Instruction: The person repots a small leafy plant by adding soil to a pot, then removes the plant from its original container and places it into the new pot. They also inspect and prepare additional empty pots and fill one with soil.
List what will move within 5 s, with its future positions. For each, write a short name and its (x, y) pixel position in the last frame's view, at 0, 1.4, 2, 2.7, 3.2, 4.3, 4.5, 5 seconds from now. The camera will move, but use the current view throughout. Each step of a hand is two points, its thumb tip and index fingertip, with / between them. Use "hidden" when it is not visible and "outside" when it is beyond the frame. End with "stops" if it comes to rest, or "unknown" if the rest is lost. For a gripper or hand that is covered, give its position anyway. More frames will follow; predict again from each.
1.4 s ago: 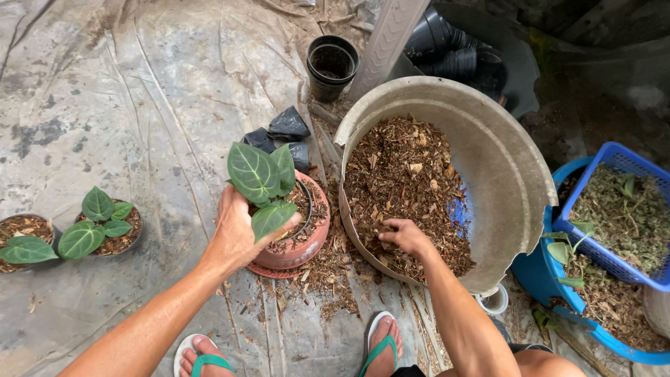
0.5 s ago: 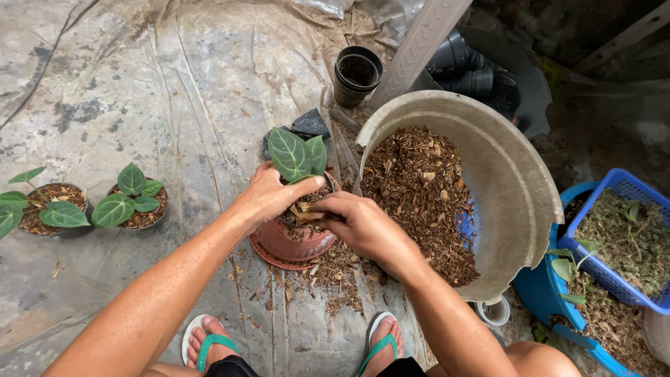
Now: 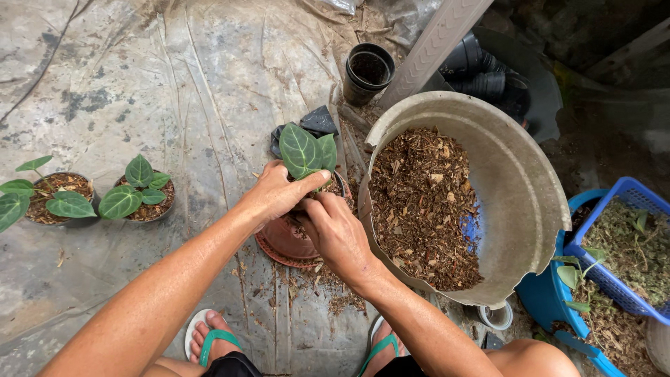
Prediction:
small black pot with leafy plant: (312, 188) (310, 191) (310, 191) (310, 191) (309, 190) (313, 173) stops
left hand: (324, 176)/(316, 178) (289, 230)/(295, 199) (292, 243)/(299, 218) (284, 227)/(274, 208) (271, 193)/(276, 175) (233, 142)/(228, 136) (280, 144)/(274, 125) (349, 210)/(368, 182)
right hand: (305, 223)/(301, 205) (326, 226)/(321, 216) (314, 232)/(314, 221) (347, 185)/(348, 173) (337, 201)/(336, 196) (401, 222)/(426, 214) (404, 196)/(410, 198) (388, 227)/(400, 213)

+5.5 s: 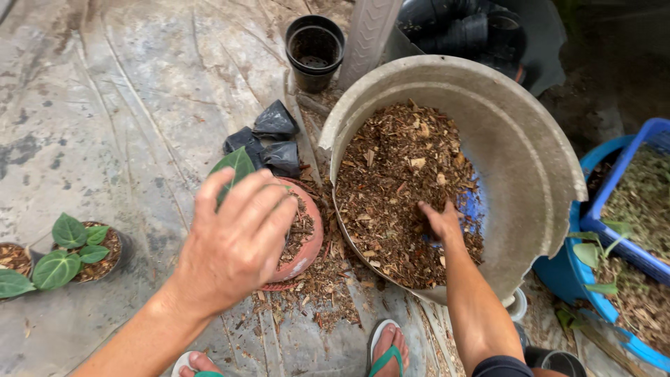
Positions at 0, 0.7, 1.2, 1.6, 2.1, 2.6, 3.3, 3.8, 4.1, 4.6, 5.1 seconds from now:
handful of bark potting mix: hidden (405, 211) (420, 208) (403, 196) (292, 204) (280, 223) hidden hidden hidden hidden hidden
left hand: (281, 228)/(290, 200) (278, 228)/(278, 208) (259, 225)/(249, 212) (256, 230)/(247, 216) (256, 229)/(248, 217) (259, 232)/(252, 221) (262, 231)/(282, 207) (234, 250)/(269, 214) (267, 311)/(279, 296) (253, 303)/(259, 269) (250, 294)/(256, 259)
right hand: (422, 204)/(446, 198) (431, 189)/(412, 196) (454, 197)/(437, 194) (429, 175)/(411, 174) (316, 176)/(298, 173) (284, 205)/(273, 183) (283, 266)/(263, 248) (271, 272)/(259, 263) (286, 254)/(272, 231) (275, 275)/(258, 257) (282, 270)/(270, 255)

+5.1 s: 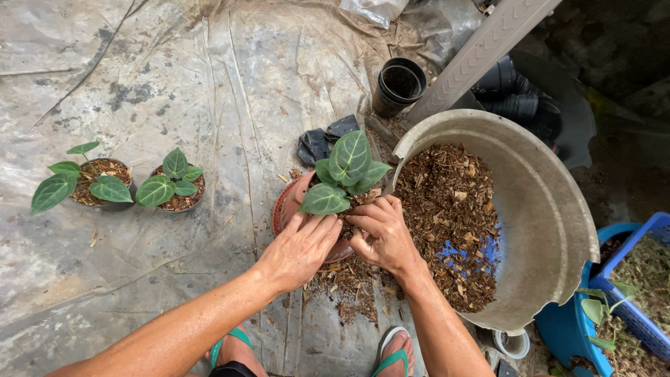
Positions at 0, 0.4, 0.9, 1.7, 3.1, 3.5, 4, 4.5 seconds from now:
right hand: (358, 233)/(351, 218) (350, 235)/(344, 219) (379, 196)/(383, 179) (364, 223)/(360, 213) (365, 220)/(358, 211) (370, 211)/(366, 196) (355, 232)/(348, 218) (348, 230)/(343, 215)

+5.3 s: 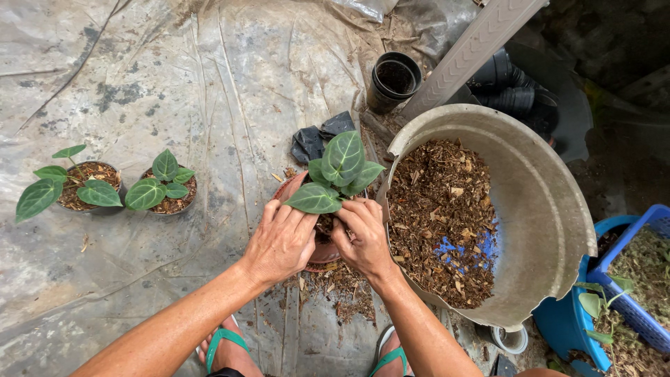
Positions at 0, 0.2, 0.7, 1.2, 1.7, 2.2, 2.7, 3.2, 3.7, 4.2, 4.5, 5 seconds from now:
left hand: (310, 237)/(321, 202) (313, 231)/(320, 203) (311, 234)/(329, 205) (316, 239)/(329, 210) (313, 242)/(326, 213) (312, 243)/(327, 213) (313, 243)/(316, 210) (311, 226)/(307, 202) (312, 223)/(311, 204) (323, 215)/(301, 172) stops
right hand: (338, 223)/(336, 210) (337, 225)/(335, 211) (346, 227)/(341, 217) (341, 234)/(340, 227) (358, 210)/(355, 198) (348, 220)/(347, 218) (371, 189)/(376, 177) (349, 186)/(348, 179) (357, 188)/(352, 180) (340, 223)/(360, 171) (336, 227)/(335, 174) (335, 227)/(325, 186)

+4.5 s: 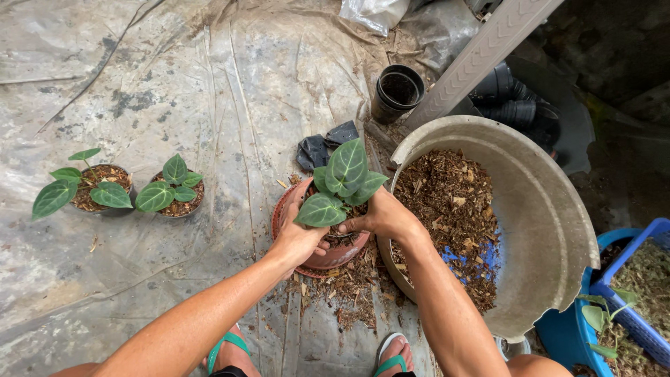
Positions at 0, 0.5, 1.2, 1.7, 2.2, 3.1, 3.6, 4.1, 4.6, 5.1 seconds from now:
left hand: (330, 223)/(310, 178) (328, 222)/(308, 175) (319, 212)/(310, 187) (325, 227)/(307, 182) (320, 221)/(303, 186) (308, 201)/(313, 183) (318, 188)/(318, 173) (315, 180)/(329, 171) (322, 189)/(327, 177) (321, 187)/(326, 175)
right hand: (339, 232)/(340, 180) (338, 232)/(329, 192) (349, 223)/(344, 191) (343, 228)/(339, 202) (343, 224)/(338, 195) (355, 195)/(348, 192) (348, 182)/(343, 179) (341, 189)/(335, 182) (343, 189)/(337, 181) (342, 178)/(338, 180)

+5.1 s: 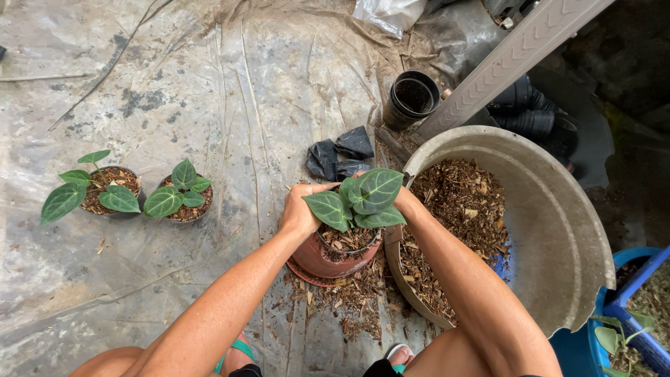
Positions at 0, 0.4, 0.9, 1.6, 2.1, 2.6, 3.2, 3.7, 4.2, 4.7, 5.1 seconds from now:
left hand: (333, 198)/(339, 185) (331, 195)/(339, 183) (325, 219)/(315, 201) (324, 232)/(321, 209) (343, 233)/(337, 187) (338, 223)/(327, 172) (332, 227)/(329, 178) (331, 228)/(328, 172) (334, 234)/(326, 181) (338, 242)/(332, 199) (335, 244)/(330, 201)
right hand: (354, 189)/(350, 190) (358, 196)/(352, 191) (412, 214)/(404, 222) (417, 296)/(410, 284) (435, 270)/(431, 255) (411, 205)/(410, 188) (355, 194)/(338, 165) (347, 193)/(335, 175) (372, 188)/(367, 184) (357, 201)/(343, 180) (357, 212)/(341, 190)

